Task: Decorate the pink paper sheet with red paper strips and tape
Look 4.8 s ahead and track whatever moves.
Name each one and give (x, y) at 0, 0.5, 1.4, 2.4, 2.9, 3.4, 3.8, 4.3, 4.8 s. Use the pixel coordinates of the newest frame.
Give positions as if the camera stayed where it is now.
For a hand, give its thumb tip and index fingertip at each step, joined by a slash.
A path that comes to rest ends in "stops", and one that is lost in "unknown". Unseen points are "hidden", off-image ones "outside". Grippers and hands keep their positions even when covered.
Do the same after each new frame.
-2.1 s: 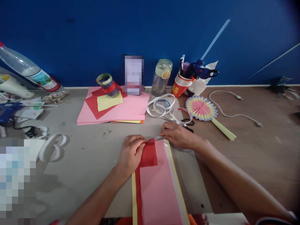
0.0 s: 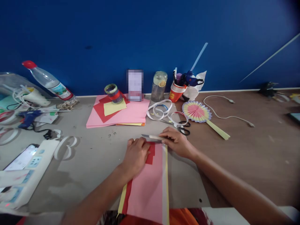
utility knife: (154, 137) (158, 140) (158, 143) (131, 105) (133, 109) (143, 98) (149, 91) (145, 90) (144, 90)
narrow stack of pink, red and yellow paper: (147, 181) (149, 182) (145, 184) (141, 169) (143, 167) (142, 167) (142, 161) stops
left hand: (146, 149)/(150, 145) (144, 143)/(146, 145) (118, 130)/(115, 123) (141, 166)/(143, 158) (140, 168)/(143, 159) (140, 165)/(142, 158) (139, 166)/(141, 155) (133, 99)/(128, 91) (134, 96)/(126, 89)
right hand: (163, 139)/(158, 137) (161, 146)/(159, 143) (162, 147)/(163, 150) (137, 105)/(135, 104) (137, 108)/(134, 108) unknown

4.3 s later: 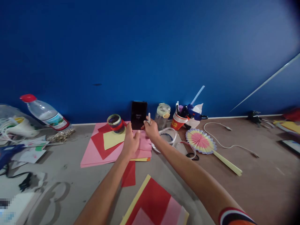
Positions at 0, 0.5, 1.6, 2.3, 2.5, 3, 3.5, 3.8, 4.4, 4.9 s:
utility knife: (149, 119) (149, 119) (149, 121) (142, 131) (139, 134) (138, 131) (137, 136) (137, 136) (135, 134) (134, 133)
left hand: (138, 130)/(133, 121) (138, 126)/(130, 118) (138, 126)/(127, 117) (135, 144)/(128, 131) (133, 159)/(127, 143) (131, 186)/(131, 166) (136, 192)/(138, 174) (136, 194)/(141, 176) stops
right hand: (145, 121)/(145, 117) (146, 122)/(145, 118) (147, 125)/(145, 119) (146, 126)/(145, 111) (146, 136)/(141, 123) (147, 133)/(140, 119) (146, 137)/(138, 125) (146, 136)/(138, 124) (145, 134)/(137, 126) (144, 133)/(136, 124)

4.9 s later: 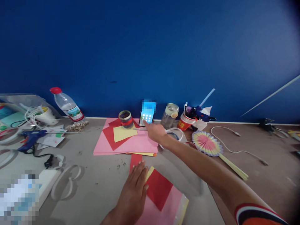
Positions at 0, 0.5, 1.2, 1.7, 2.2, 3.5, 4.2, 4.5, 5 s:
utility knife: (142, 129) (143, 131) (145, 131) (150, 133) (190, 173) (180, 210) (198, 194) (198, 195) (167, 164)
narrow stack of pink, red and yellow paper: (153, 202) (153, 202) (153, 202) (153, 202) (152, 211) (146, 219) (147, 217) (147, 215) (150, 214)
left hand: (143, 183)/(148, 167) (143, 183)/(148, 167) (143, 184)/(149, 168) (143, 185)/(151, 169) (155, 217)/(162, 198) outside/(161, 214) (163, 204)/(162, 197) (157, 197)/(160, 198) (157, 179)/(157, 181)
right hand: (151, 130)/(144, 121) (153, 132)/(146, 124) (154, 131)/(146, 121) (156, 135)/(150, 126) (188, 177)/(181, 172) (194, 210)/(176, 196) (195, 198)/(184, 194) (196, 199)/(186, 195) (171, 175)/(170, 176)

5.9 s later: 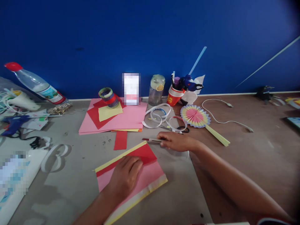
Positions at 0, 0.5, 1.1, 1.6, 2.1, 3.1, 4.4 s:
utility knife: (154, 141) (154, 157) (155, 157) (158, 158) (160, 160) (160, 163) (164, 163)
narrow stack of pink, red and yellow paper: (131, 179) (126, 185) stops
left hand: (137, 165)/(143, 165) (134, 180)/(140, 177) (134, 175)/(139, 173) (134, 154)/(138, 155) (139, 148)/(141, 150) (140, 147)/(141, 149) (140, 150)/(146, 146)
right hand: (163, 145)/(158, 145) (165, 157)/(157, 156) (167, 156)/(159, 156) (167, 158)/(160, 158) (171, 162)/(163, 160) (173, 166)/(165, 164) (176, 167)/(167, 164)

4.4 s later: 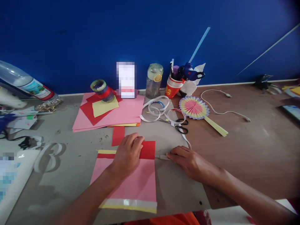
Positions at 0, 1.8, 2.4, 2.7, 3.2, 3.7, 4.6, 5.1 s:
utility knife: (163, 157) hidden (165, 153) (153, 143) (152, 143) (153, 143) (155, 148) (155, 149)
narrow stack of pink, red and yellow paper: (125, 179) (120, 166) (121, 163) (121, 163) (121, 163) (120, 161) (117, 163) (117, 163)
left hand: (138, 145)/(144, 141) (136, 138)/(139, 140) (138, 157)/(142, 158) (138, 155)/(142, 157) (136, 145)/(139, 146) (141, 133)/(141, 135) (144, 153)/(144, 139) (145, 154)/(145, 138)

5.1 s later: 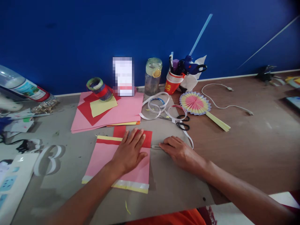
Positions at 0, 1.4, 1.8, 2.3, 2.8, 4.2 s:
left hand: (146, 152)/(146, 137) (147, 155)/(145, 139) (146, 156)/(145, 138) (147, 157)/(145, 138) (146, 157)/(145, 141) (145, 176)/(144, 150)
right hand: (167, 148)/(159, 148) (167, 151)/(160, 153) (167, 151)/(160, 152) (167, 152)/(162, 156) stops

